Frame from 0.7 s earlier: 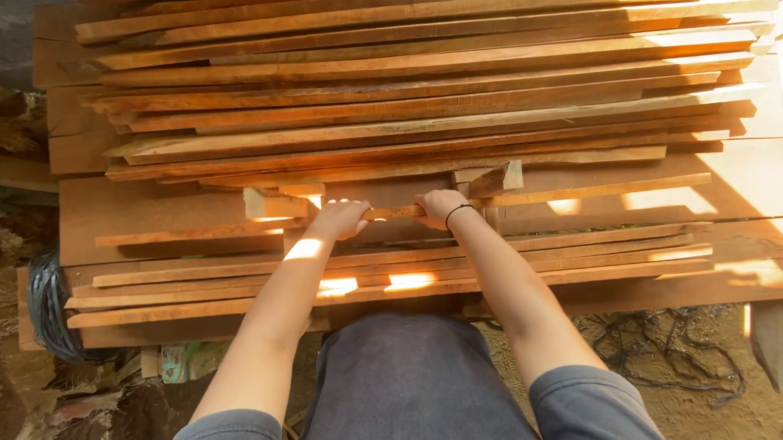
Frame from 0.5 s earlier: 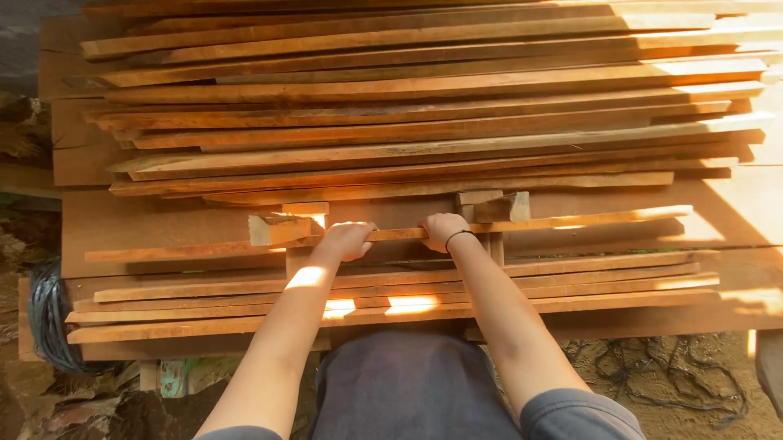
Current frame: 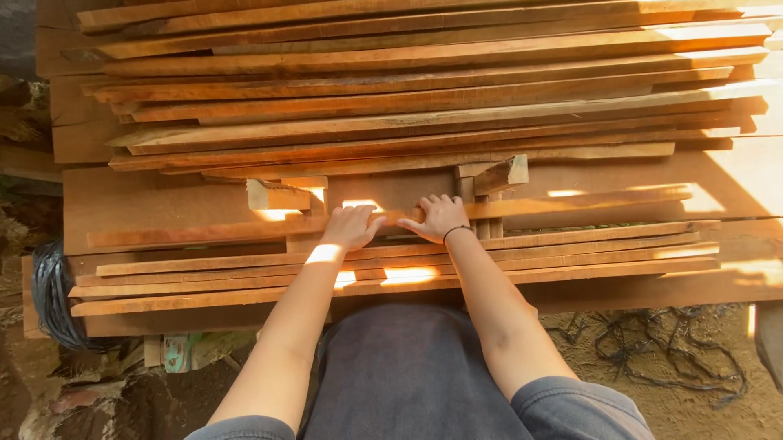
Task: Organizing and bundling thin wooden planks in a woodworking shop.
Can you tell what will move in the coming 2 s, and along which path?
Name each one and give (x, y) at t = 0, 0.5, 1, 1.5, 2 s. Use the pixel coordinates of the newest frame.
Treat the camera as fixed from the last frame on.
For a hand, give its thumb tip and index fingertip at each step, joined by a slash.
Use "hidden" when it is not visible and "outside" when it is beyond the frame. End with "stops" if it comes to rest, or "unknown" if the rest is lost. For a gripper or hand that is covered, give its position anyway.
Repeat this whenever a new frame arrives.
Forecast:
long thin wooden plank: (393, 219) (397, 233) (398, 231) (402, 253) (404, 269)
left hand: (381, 218)/(374, 210) (391, 238)/(371, 236) (382, 226)/(371, 230) (379, 246)/(375, 245) (386, 267)/(379, 267)
right hand: (399, 220)/(420, 210) (406, 236)/(430, 228) (412, 227)/(430, 222) (421, 258)/(434, 235) (430, 271)/(436, 259)

